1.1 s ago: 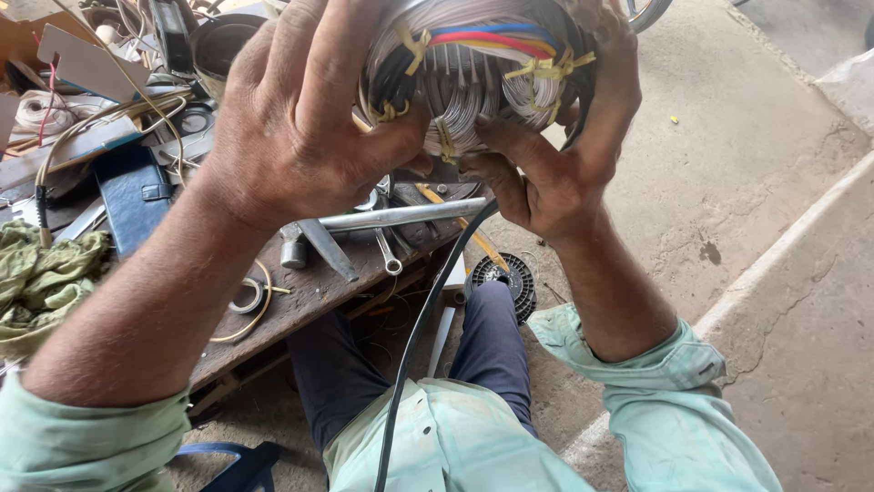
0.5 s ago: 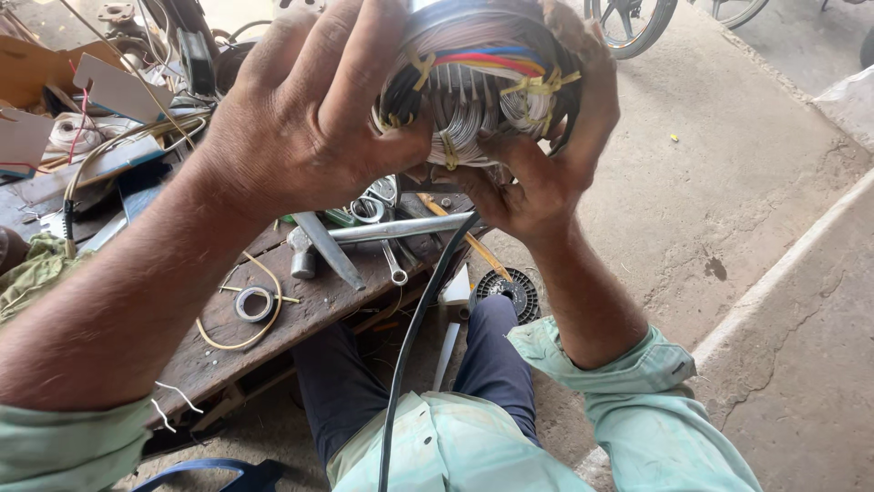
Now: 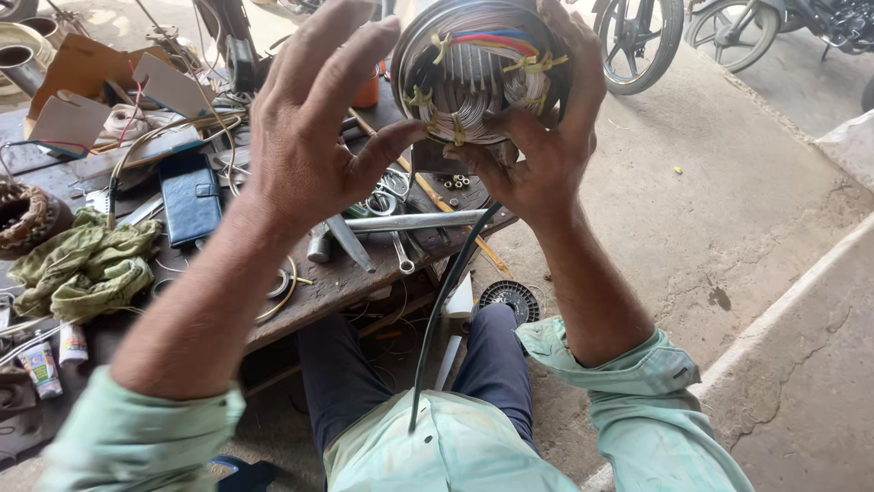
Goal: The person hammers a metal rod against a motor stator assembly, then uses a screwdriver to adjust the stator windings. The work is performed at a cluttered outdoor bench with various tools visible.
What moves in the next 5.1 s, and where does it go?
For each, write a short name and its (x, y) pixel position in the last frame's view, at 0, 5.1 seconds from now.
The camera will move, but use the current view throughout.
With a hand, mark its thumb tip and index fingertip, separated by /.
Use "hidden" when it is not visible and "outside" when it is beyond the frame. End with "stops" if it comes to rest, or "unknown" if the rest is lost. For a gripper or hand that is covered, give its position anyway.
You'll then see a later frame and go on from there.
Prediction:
rusty metal swivel cradle: (451, 154) (459, 83)
left hand: (426, 121)/(400, 40) (508, 189)/(513, 134)

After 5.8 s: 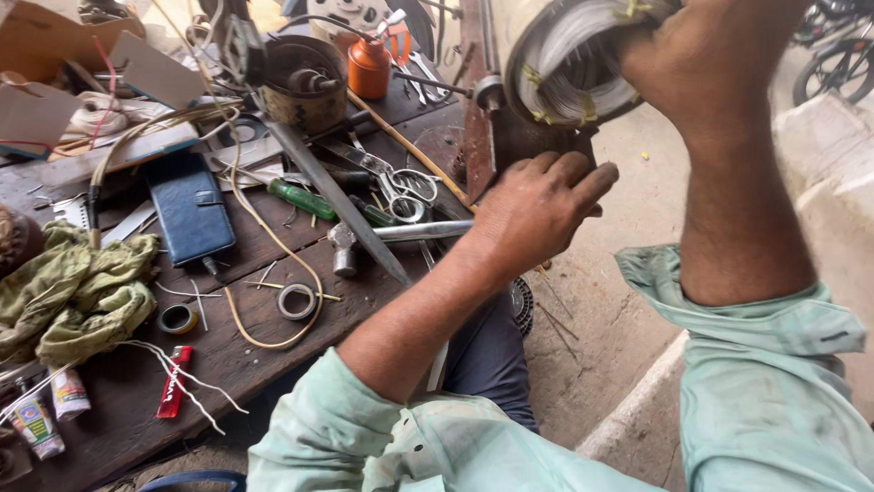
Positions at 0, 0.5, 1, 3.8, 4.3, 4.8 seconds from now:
motor stator with white windings and black cable: (590, 57) (565, 67) (571, 47) (540, 54) (512, 53) (557, 52)
rusty metal swivel cradle: (526, 130) (531, 153) stops
left hand: (599, 211)/(609, 174) (529, 164)/(537, 114) (524, 85)/(543, 62) (518, 51)/outside (490, 36)/outside (536, 35)/outside
right hand: (650, 27)/(668, 11) (575, 116)/(646, 79) (598, 63)/outside (586, 72)/(651, 11) (570, 63)/outside (580, 61)/(639, 8)

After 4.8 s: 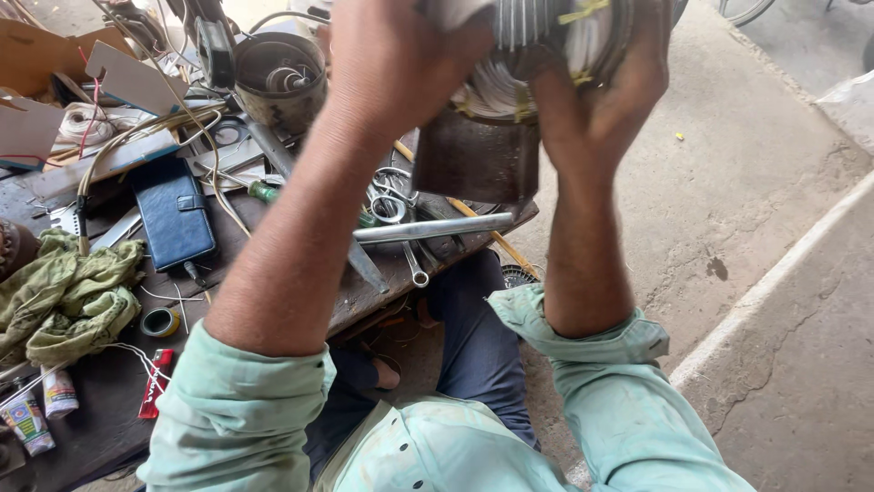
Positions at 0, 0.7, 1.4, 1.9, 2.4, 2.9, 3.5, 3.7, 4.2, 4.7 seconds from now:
motor stator with white windings and black cable: (526, 34) (538, 27) (504, 12) (498, 15) (513, 19) (553, 32) (503, 39) (468, 20) outside (482, 2)
rusty metal swivel cradle: (475, 157) (475, 157) (475, 157) (475, 157) (475, 157) (482, 155) (440, 146) (456, 83) (478, 74) (527, 129)
left hand: (487, 18)/outside (498, 110)/outside (434, 96)/(392, 26) (419, 33)/outside (426, 95)/(407, 3) (445, 178)/(420, 101) (391, 149)/(383, 102) (283, 43)/(254, 22) (348, 78)/(337, 59) (416, 104)/(398, 74)
right hand: (533, 44)/outside (560, 37)/outside (512, 54)/outside (499, 60)/outside (524, 53)/outside (554, 65)/outside (520, 101)/(600, 27) (624, 79)/(645, 48) (634, 107)/(663, 81) (539, 258)/(544, 221)

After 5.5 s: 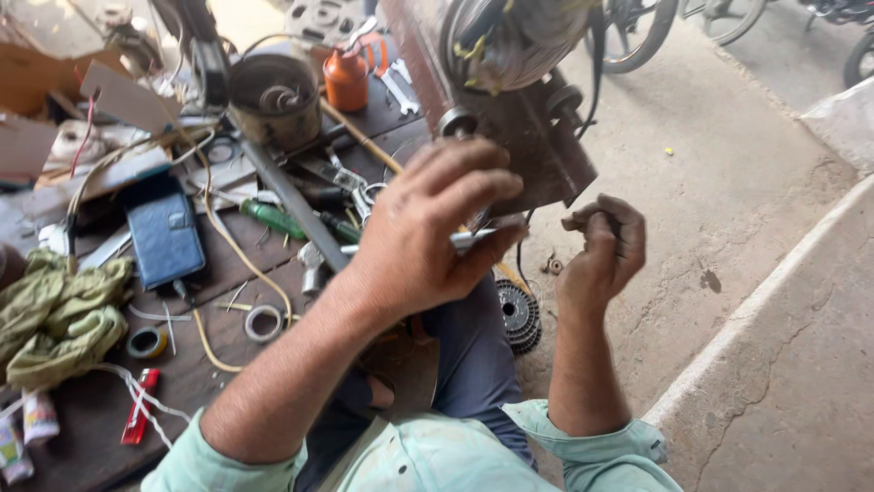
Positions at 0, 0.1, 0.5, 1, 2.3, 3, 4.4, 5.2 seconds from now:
motor stator with white windings and black cable: (516, 34) (517, 38) hidden hidden (531, 26) (514, 14) (497, 16) (494, 22)
rusty metal swivel cradle: (512, 144) (514, 144) (516, 199) (521, 153) stops
large green-handled screwdriver: (270, 217) (270, 217) (270, 217) hidden (559, 196) (561, 163) (671, 42) (648, 74)
left hand: (515, 228)/(506, 183) (518, 242)/(521, 201) (486, 231)/(485, 207) (278, 203)/(289, 187) (552, 226)/(567, 161) (492, 45)/outside (479, 39)/outside (469, 51)/outside
right hand: (596, 220)/(598, 204) (614, 225)/(620, 210) (441, 265)/(440, 255) (375, 259)/(371, 252) (510, 191)/(545, 129) (500, 126)/(557, 117) (578, 3)/outside (608, 49)/(617, 19)

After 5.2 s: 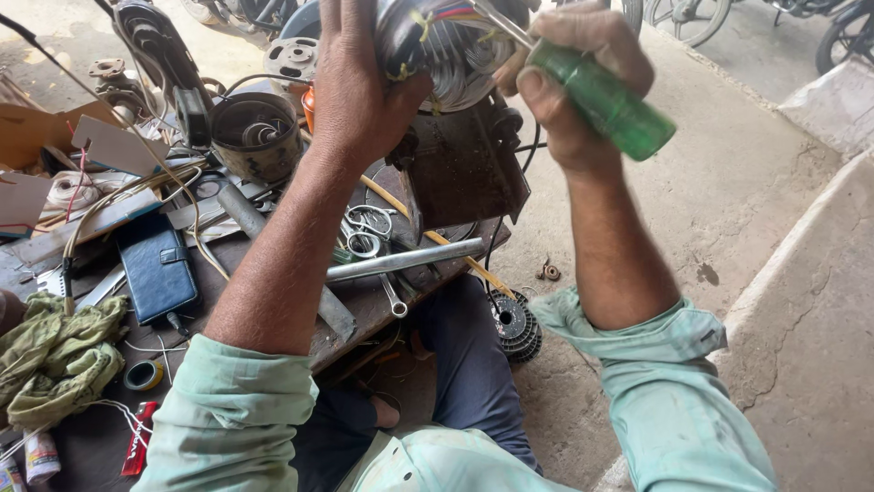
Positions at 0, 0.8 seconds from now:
large green-handled screwdriver: (576, 82) (541, 126)
right hand: (538, 64)/(544, 37) (497, 105)/(511, 70)

